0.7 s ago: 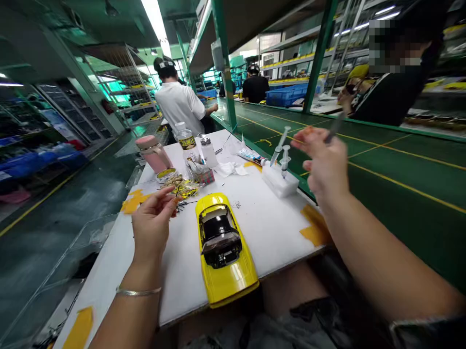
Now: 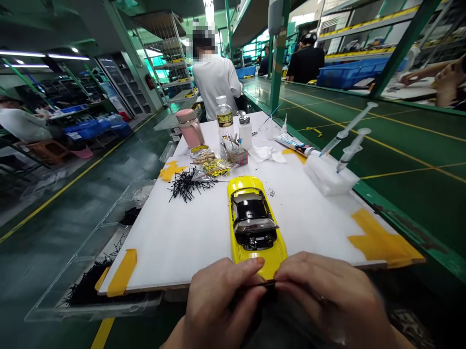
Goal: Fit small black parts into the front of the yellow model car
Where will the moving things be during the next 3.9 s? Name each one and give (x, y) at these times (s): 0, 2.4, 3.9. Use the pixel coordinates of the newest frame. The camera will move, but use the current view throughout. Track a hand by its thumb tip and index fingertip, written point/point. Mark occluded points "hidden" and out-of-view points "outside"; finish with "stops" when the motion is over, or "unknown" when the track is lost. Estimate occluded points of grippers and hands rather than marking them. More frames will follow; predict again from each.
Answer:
left hand: (256, 285)/(260, 261) (241, 238)/(226, 202) (243, 236)/(226, 201)

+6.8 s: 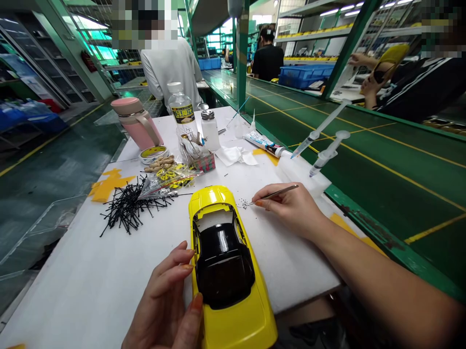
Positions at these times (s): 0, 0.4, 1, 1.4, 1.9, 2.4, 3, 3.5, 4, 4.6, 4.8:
metal tweezers: (275, 194) (274, 196) (275, 197) (274, 197) (275, 198) (275, 199) (274, 199) (274, 199) (295, 231) (307, 314) (304, 315)
right hand: (258, 201)/(252, 203) (258, 203)/(250, 204) (259, 202)/(251, 204) (258, 203)/(250, 205) (259, 203)/(250, 206) (258, 203)/(251, 206) (258, 204)/(250, 207) (257, 204)/(250, 207) (270, 221)/(254, 226) (282, 285)/(262, 273) (283, 288)/(262, 276)

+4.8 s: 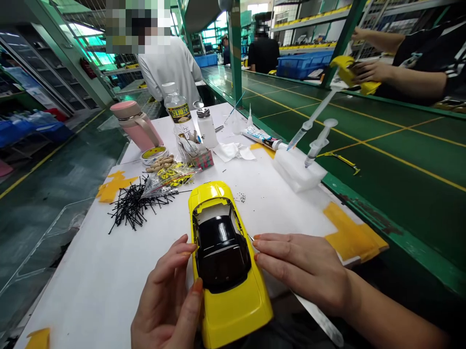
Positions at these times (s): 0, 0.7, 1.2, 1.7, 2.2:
metal tweezers: (296, 295) (293, 296) (300, 284) stops

